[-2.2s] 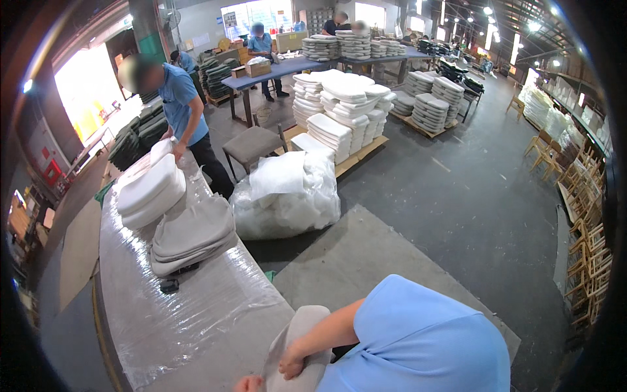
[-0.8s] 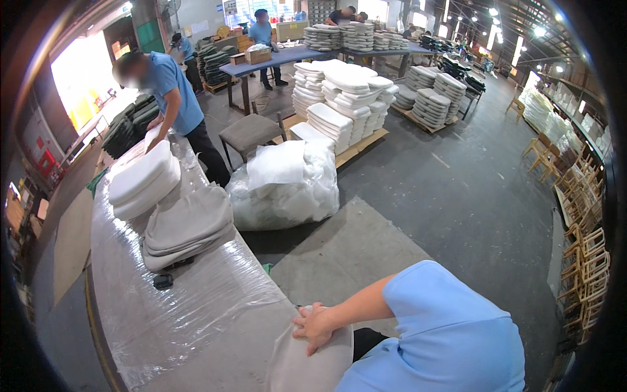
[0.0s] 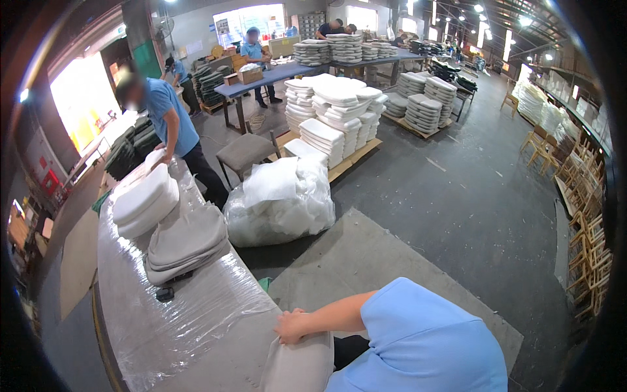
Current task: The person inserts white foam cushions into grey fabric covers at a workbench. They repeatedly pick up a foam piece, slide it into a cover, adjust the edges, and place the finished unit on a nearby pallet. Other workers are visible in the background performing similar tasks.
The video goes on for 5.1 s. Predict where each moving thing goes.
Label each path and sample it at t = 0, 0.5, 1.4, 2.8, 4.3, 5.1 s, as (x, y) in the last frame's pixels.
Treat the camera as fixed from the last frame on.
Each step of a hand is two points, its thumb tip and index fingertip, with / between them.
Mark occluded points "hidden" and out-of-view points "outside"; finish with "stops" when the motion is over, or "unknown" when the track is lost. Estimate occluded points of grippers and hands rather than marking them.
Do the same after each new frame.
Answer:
grey covered cushion: (299, 368) (305, 368) (318, 369) (319, 368) (298, 366) (292, 359)
left hand: (282, 390)/outside outside outside outside (265, 389)/(248, 384) outside
right hand: (284, 345)/(282, 332) (302, 347)/(304, 318) (293, 341)/(305, 323) (288, 333)/(301, 323) (281, 353)/(273, 341) (288, 316)/(292, 320)

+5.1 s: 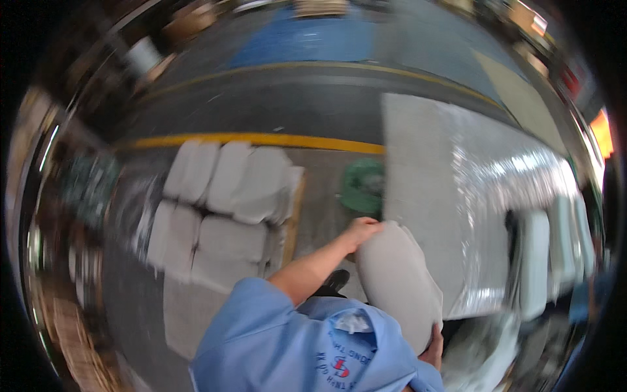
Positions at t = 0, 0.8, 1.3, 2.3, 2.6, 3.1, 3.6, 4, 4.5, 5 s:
grey covered cushion: (397, 282) (349, 292) (281, 280) (208, 248) stops
left hand: (379, 224)/(377, 223) (279, 316)/(292, 311) (213, 323)/(224, 321) (194, 302)/(200, 305) (214, 299)/(215, 303) (281, 315)/(279, 314) (358, 326)/(357, 320) (414, 323)/(412, 318) (434, 269)/(423, 272) (444, 267)/(433, 275)
right hand: (435, 320)/(425, 315) (399, 307)/(395, 284) (299, 291)/(305, 278) (310, 329)/(321, 326) (291, 336)/(307, 331) (347, 369)/(359, 368) outside (408, 379)/(408, 378) (529, 317)/(526, 320) (540, 296)/(535, 305)

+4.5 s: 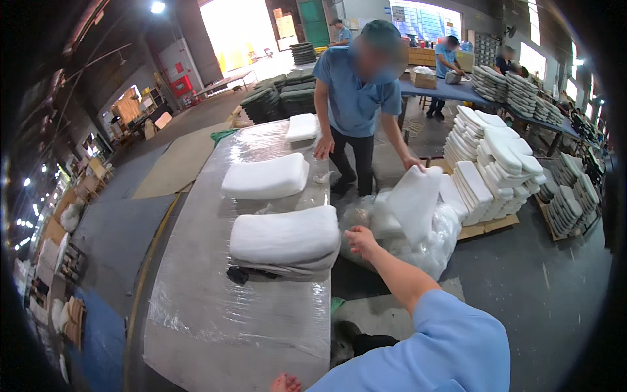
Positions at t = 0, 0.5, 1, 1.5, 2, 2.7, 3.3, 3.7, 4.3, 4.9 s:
white foam cushion: (285, 235) (286, 236) (281, 237) (267, 298) (250, 370) (251, 370) (267, 377) (279, 379) (275, 373) (282, 370)
left hand: (284, 371)/(292, 372) (283, 358)/(296, 361) (278, 358)/(289, 359) (273, 383)/(277, 379) outside outside outside outside (297, 385)/(275, 376) outside
right hand: (344, 232)/(351, 228) (325, 212)/(337, 211) (311, 214)/(311, 210) (318, 280)/(315, 274) outside/(319, 390) (219, 308)/(223, 306) (257, 312)/(271, 317) (289, 333)/(280, 314) (299, 379)/(277, 366) (272, 309)/(279, 305)

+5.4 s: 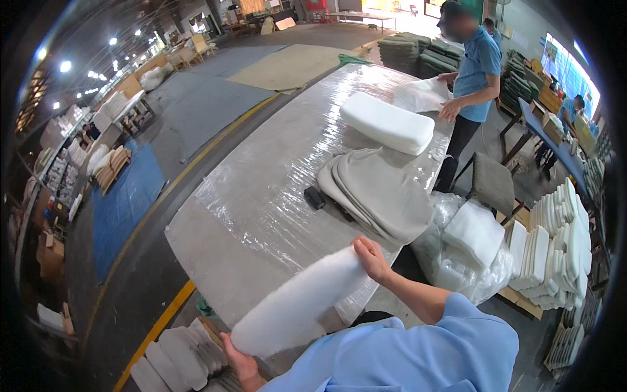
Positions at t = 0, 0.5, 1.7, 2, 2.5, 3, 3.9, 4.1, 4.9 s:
white foam cushion: (299, 302) (322, 300) (319, 307) stops
grey fabric cover: (380, 191) (380, 191) (387, 159) (343, 163) (299, 214) (287, 249) (278, 246) (277, 238) (227, 231)
left hand: (221, 333)/(236, 326) (302, 320)/(284, 299) (312, 326)/(308, 305) (319, 317)/(309, 297) (283, 261)/(278, 251) (254, 269)/(241, 251) (253, 253)/(244, 247) (279, 255)/(283, 251) (202, 232)/(216, 207)
right hand: (352, 242)/(352, 251) (360, 244)/(358, 252) (390, 118)/(386, 129) (371, 114)/(366, 126) (333, 172)/(311, 160) (291, 217)/(287, 207) (272, 202)/(265, 196) (273, 193)/(267, 187) (329, 226)/(314, 212)

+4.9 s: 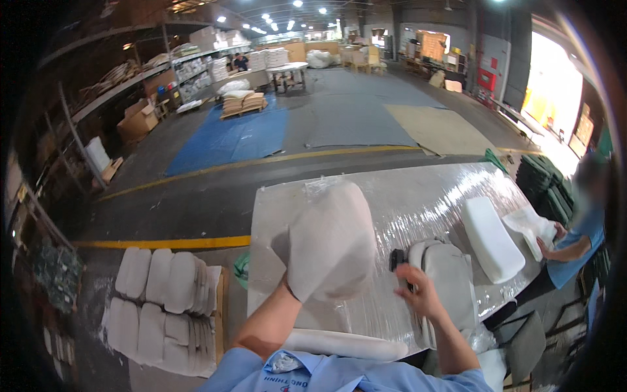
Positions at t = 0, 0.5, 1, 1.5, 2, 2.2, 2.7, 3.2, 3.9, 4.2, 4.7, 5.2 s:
grey fabric cover: (330, 241) (345, 285) (364, 293) (372, 295) (374, 301) (378, 304) (386, 295) (361, 324) (372, 329) (394, 330) (371, 314) (309, 337)
left hand: (308, 225)/(331, 215) (321, 277)/(332, 274) (337, 296)/(357, 285) (349, 306)/(364, 296) (351, 320)/(371, 308) (354, 328)/(375, 314) (335, 305)/(360, 300) (312, 320)/(323, 316) (304, 313)/(315, 322) (333, 327)/(348, 323) (308, 334)/(333, 319) (257, 346)/(263, 343)
right hand: (396, 293)/(395, 274) (394, 257)/(386, 252) (403, 259)/(398, 254) (406, 258)/(402, 255) (397, 255)/(393, 255) (396, 253)/(391, 254) (422, 276)/(418, 271) (418, 337)/(421, 331) (312, 317)/(322, 324) (352, 312)/(354, 322) (310, 299)/(315, 299) (257, 334)/(261, 332)

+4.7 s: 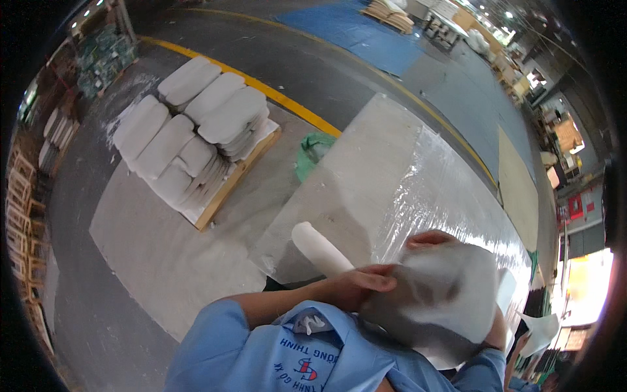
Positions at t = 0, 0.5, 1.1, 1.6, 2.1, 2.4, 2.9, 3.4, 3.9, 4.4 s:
grey fabric cover: (436, 299) (343, 264) (336, 252) (349, 249) (370, 243) (374, 245) (325, 231) (302, 249) (300, 268) (300, 282)
left hand: (390, 279)/(409, 278) (289, 236)/(295, 237) (294, 242)/(291, 226) (297, 243)/(303, 230) (298, 240)/(309, 238) (313, 236)/(312, 238) (283, 208)/(287, 206) (310, 271)/(314, 272) (321, 196)/(331, 208) (321, 310)/(322, 321)
right hand: (416, 247)/(411, 248) (308, 229)/(310, 229) (340, 221)/(340, 218) (422, 279)/(417, 278) (447, 265)/(448, 266) (456, 277)/(458, 278) (388, 309)/(395, 305) (331, 340)/(341, 335) (295, 335)/(307, 333) (302, 346)/(313, 346)

